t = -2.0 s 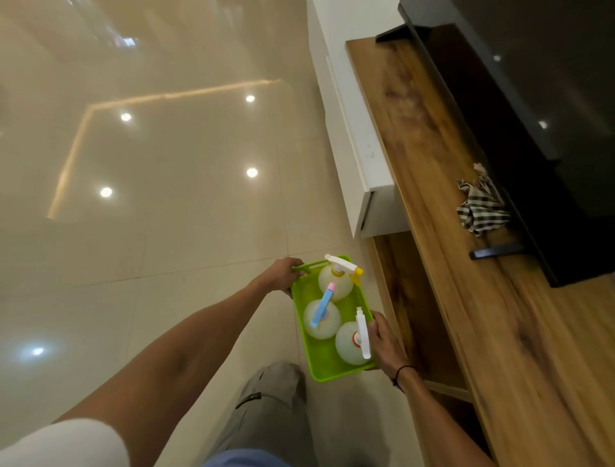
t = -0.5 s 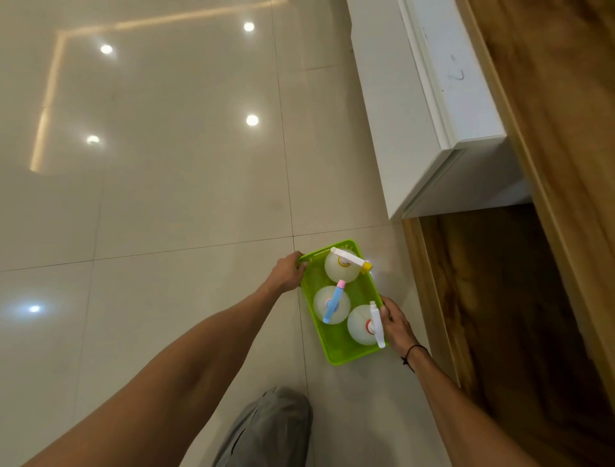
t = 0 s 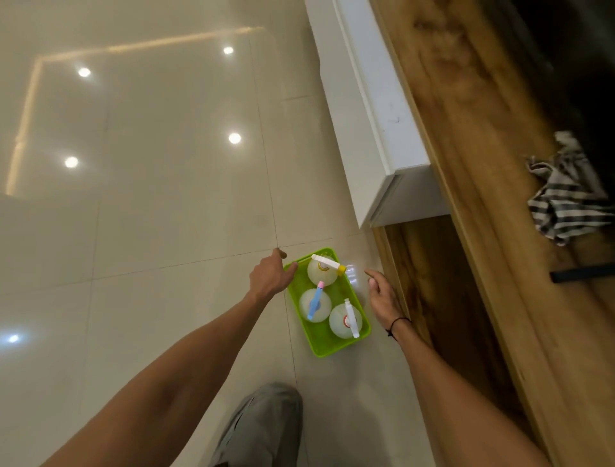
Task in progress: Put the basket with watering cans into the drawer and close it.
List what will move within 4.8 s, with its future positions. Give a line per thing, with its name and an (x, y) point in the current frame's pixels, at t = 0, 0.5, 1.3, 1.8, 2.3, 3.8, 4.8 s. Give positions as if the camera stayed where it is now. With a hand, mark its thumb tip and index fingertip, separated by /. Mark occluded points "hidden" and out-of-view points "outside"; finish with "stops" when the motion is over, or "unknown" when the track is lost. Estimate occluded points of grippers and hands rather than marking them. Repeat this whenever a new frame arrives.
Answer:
white drawer: (353, 120) (350, 106) (324, 103) (294, 111) (262, 117) stops
left hand: (297, 261)/(283, 258) (338, 194)/(325, 191) (355, 165)/(334, 162) (289, 180)/(279, 168) (231, 191)/(227, 178) (286, 280)/(274, 279) (309, 322)/(299, 300)
right hand: (374, 283)/(366, 273) (380, 216)/(393, 192) (345, 219)/(353, 188) (295, 204)/(290, 197) (243, 201)/(238, 203) (358, 258)/(361, 250) (365, 316)/(357, 302)

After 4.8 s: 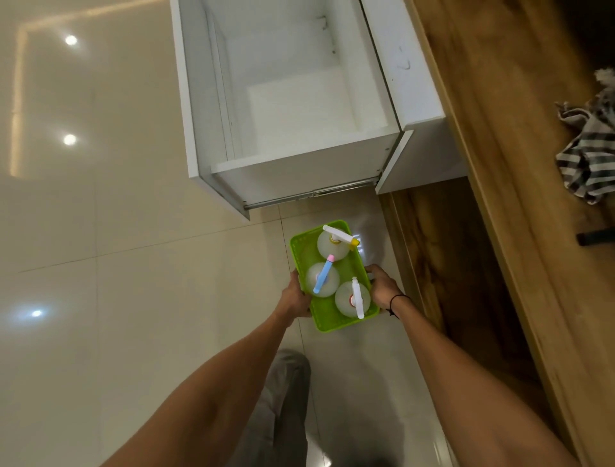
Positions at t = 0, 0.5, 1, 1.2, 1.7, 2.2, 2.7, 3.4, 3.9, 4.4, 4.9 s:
green basket with spray bottles: (334, 276) (333, 275) (321, 255) (314, 236) (282, 105) (254, 18) (264, 71) (275, 103) (276, 94) stops
white drawer: (255, 91) (255, 91) (255, 91) (255, 91) (255, 91) (255, 91) (255, 91) (255, 91) (255, 91) (251, 73) (267, 68)
left hand: (315, 293)/(304, 271) (301, 292)/(297, 259) (274, 274)/(280, 232) (263, 254)/(267, 211) (231, 139)/(233, 103) (220, 50)/(221, 33) (243, 92)/(243, 90) (255, 121)/(247, 111) (246, 98)/(235, 93) (188, 103)/(182, 97) (206, 104)/(209, 91)
right hand: (372, 286)/(363, 272) (383, 291)/(372, 276) (383, 268)/(373, 249) (377, 246)/(370, 230) (359, 127)/(352, 110) (318, 36)/(321, 26) (307, 82)/(314, 74) (310, 117)/(317, 108) (332, 110)/(326, 102) (301, 146)/(313, 151) (342, 177)/(340, 140)

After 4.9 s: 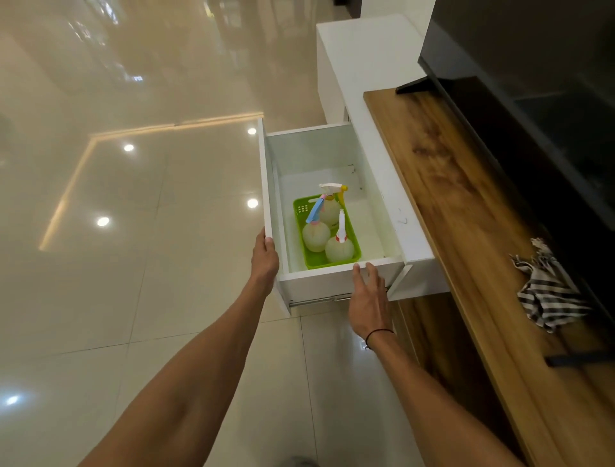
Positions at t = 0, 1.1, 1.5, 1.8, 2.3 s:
white drawer: (306, 210) (340, 207) (356, 204) (365, 204) (374, 204)
left hand: (266, 239)/(267, 228) (333, 230)/(328, 219) (361, 229)/(354, 219) (378, 227)/(376, 229) (393, 240)/(385, 232)
right hand: (360, 294)/(358, 265) (377, 288)/(379, 272) (386, 288)/(390, 272) (389, 292)/(386, 281) (404, 308)/(400, 301)

